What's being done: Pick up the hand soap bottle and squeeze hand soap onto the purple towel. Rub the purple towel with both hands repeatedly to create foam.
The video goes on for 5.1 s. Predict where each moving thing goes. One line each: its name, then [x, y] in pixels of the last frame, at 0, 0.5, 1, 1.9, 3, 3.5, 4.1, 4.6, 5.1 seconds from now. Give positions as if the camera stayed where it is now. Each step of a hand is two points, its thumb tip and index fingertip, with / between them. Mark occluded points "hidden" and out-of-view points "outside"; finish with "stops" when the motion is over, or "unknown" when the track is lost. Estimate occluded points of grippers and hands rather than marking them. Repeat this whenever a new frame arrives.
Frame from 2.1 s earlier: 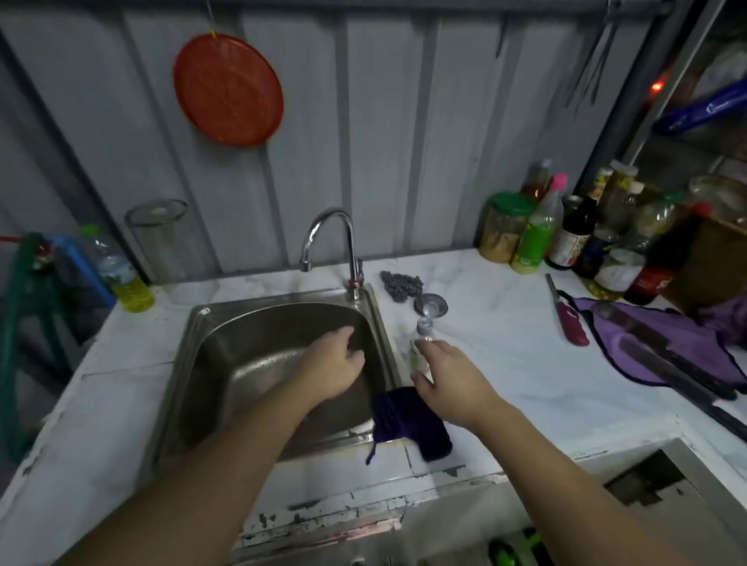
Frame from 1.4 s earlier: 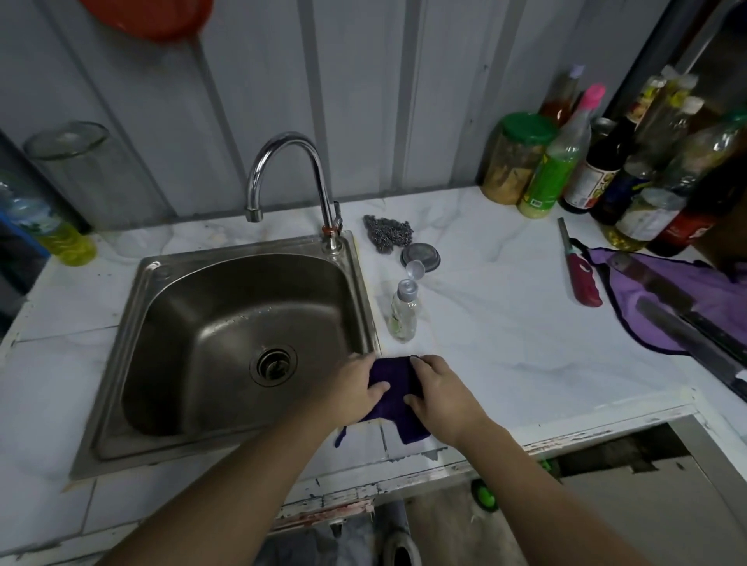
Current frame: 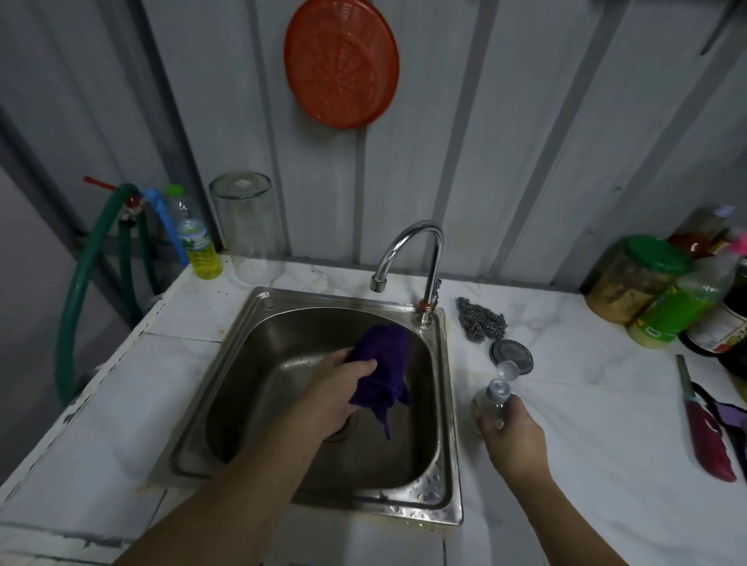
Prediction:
dark purple towel: [381, 366] [382, 364] [375, 370] [372, 371] [371, 367] [378, 368] [386, 373] [373, 389] [345, 358]
small clear hand soap bottle: [491, 404] [449, 325] [421, 289] [419, 289] [448, 332] [479, 406] [484, 416] [475, 412] [475, 412]
left hand: [378, 367]/[374, 353] [378, 358]/[376, 349] [373, 361]/[374, 356] [370, 362]/[371, 358] [368, 360]/[370, 351] [374, 361]/[375, 354] [380, 366]/[383, 357] [376, 381]/[383, 349] [329, 318]/[344, 341]
right hand: [479, 409]/[493, 412] [460, 339]/[453, 314] [423, 283]/[413, 277] [421, 283]/[407, 275] [443, 343]/[449, 318] [468, 407]/[485, 410] [469, 410]/[501, 385] [380, 315]/[383, 308] [333, 351]/[347, 360]

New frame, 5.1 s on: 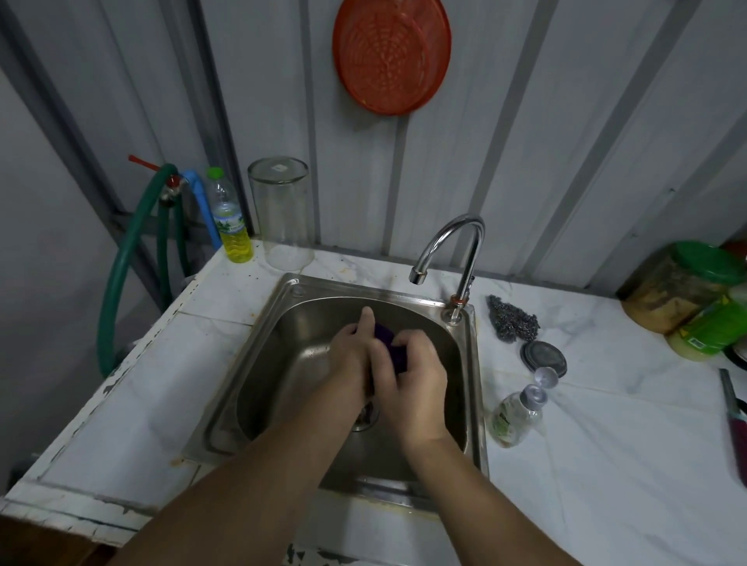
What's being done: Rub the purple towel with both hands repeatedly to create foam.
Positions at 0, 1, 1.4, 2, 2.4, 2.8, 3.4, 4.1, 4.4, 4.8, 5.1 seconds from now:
dark purple towel: [389, 349] [407, 365] [397, 365] [398, 336] [390, 334] [402, 368] [394, 340] [379, 320] [398, 351] [393, 358] [388, 363]
left hand: [366, 308]/[381, 332] [404, 324]/[412, 339] [396, 323]/[410, 338] [389, 300]/[395, 328] [367, 305]/[380, 321] [385, 306]/[395, 327] [371, 299]/[380, 310] [375, 317]/[383, 338] [381, 301]/[390, 333] [389, 313]/[378, 339] [370, 341]/[372, 349]
right hand: [376, 341]/[388, 351] [422, 314]/[409, 335] [409, 305]/[400, 329] [384, 310]/[392, 340] [373, 315]/[377, 349] [417, 319]/[396, 346] [413, 335]/[407, 329] [366, 304]/[368, 334] [412, 302]/[401, 323] [407, 305]/[372, 357] [403, 331]/[403, 304]

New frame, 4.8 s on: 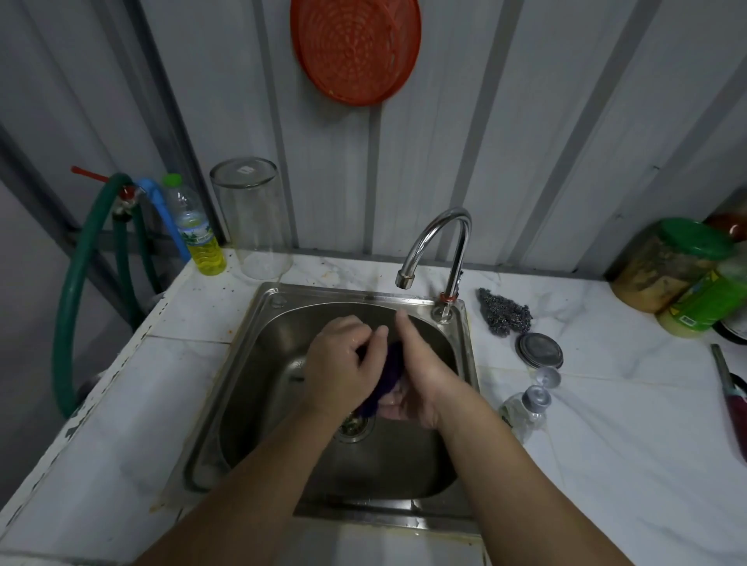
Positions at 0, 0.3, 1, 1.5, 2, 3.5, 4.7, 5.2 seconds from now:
dark purple towel: [385, 373] [380, 378] [363, 353] [372, 371] [365, 371] [365, 349] [389, 344] [404, 354]
left hand: [377, 325]/[368, 354] [358, 357]/[361, 364] [352, 317]/[349, 323] [373, 334]/[385, 341] [366, 315]/[375, 337] [364, 312]/[380, 344] [373, 342]/[393, 353] [377, 324]/[401, 338]
right hand: [396, 313]/[362, 372] [393, 341]/[392, 312] [387, 361]/[377, 342] [381, 316]/[373, 343] [374, 317]/[366, 353] [364, 358]/[364, 375] [379, 347]/[387, 379] [426, 293]/[410, 317]

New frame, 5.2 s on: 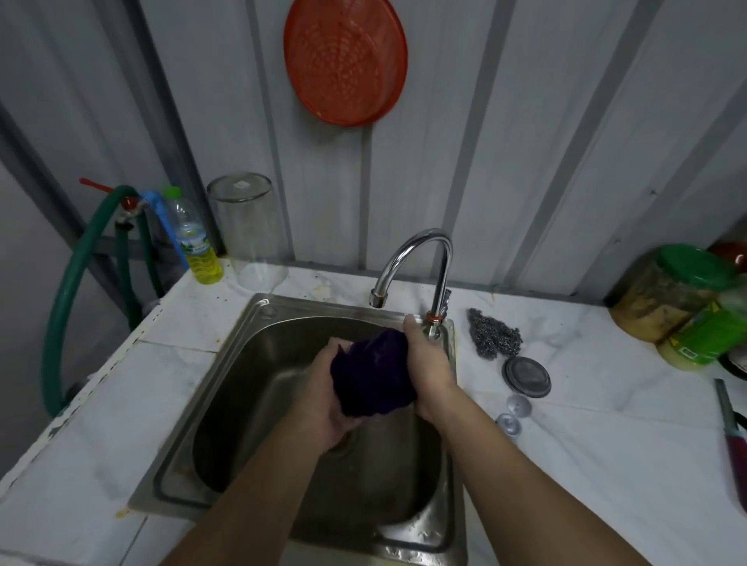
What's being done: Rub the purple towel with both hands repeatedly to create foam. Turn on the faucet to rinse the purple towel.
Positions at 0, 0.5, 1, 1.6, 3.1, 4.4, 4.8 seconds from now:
dark purple towel: [373, 373] [362, 386] [363, 361] [368, 357] [368, 351] [359, 352] [357, 344]
chrome faucet lever handle: [447, 301] [447, 301] [456, 288] [457, 294] [440, 313] [444, 298] [444, 298]
left hand: [347, 342]/[371, 356] [368, 354]/[366, 345] [365, 331]/[373, 329] [368, 322]/[379, 327] [362, 321]/[367, 323] [356, 300]/[373, 321] [348, 322]/[358, 324]
right hand: [398, 313]/[386, 336] [406, 314]/[393, 331] [466, 299]/[454, 281] [471, 306]/[442, 292] [437, 319]/[437, 320] [369, 311]/[362, 325] [365, 329]/[380, 314]

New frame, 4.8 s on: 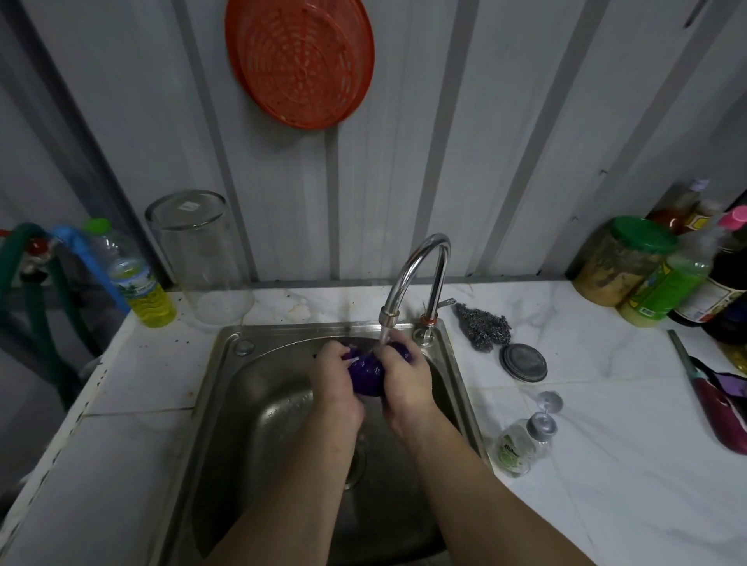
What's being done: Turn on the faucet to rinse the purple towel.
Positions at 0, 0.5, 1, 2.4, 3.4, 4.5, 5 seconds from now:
dark purple towel: [369, 370] [370, 359] [366, 361] [388, 344] [381, 385] [383, 361] [377, 357]
left hand: [356, 349]/[365, 348] [365, 341]/[369, 346] [354, 343]/[358, 337] [400, 393]/[388, 366] [404, 386]/[401, 359] [376, 377]/[371, 381] [379, 340]/[378, 340]
right hand: [375, 352]/[384, 332] [382, 341]/[377, 339] [377, 338]/[382, 330] [376, 328]/[369, 348] [373, 335]/[378, 334] [391, 315]/[396, 321] [379, 336]/[385, 335]

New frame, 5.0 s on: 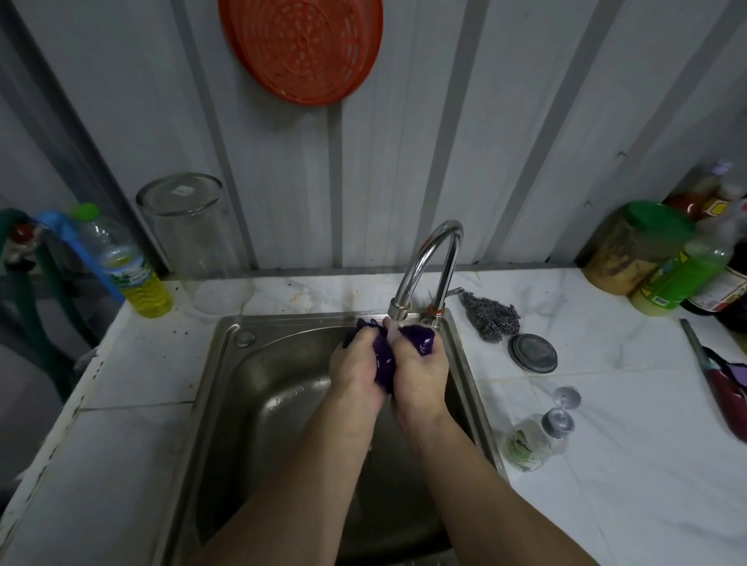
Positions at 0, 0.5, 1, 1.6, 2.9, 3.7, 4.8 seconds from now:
dark purple towel: [385, 350] [384, 341] [381, 364] [384, 371] [389, 349] [387, 374] [392, 354]
left hand: [387, 332]/[385, 332] [377, 322]/[379, 325] [376, 312]/[396, 345] [409, 395]/[402, 374] [405, 376]/[396, 376] [352, 320]/[374, 351] [401, 350]/[396, 337]
right hand: [387, 329]/[393, 327] [396, 313]/[387, 318] [396, 306]/[377, 326] [377, 311]/[373, 325] [393, 327]/[387, 316] [393, 350]/[387, 342] [463, 271]/[464, 282]

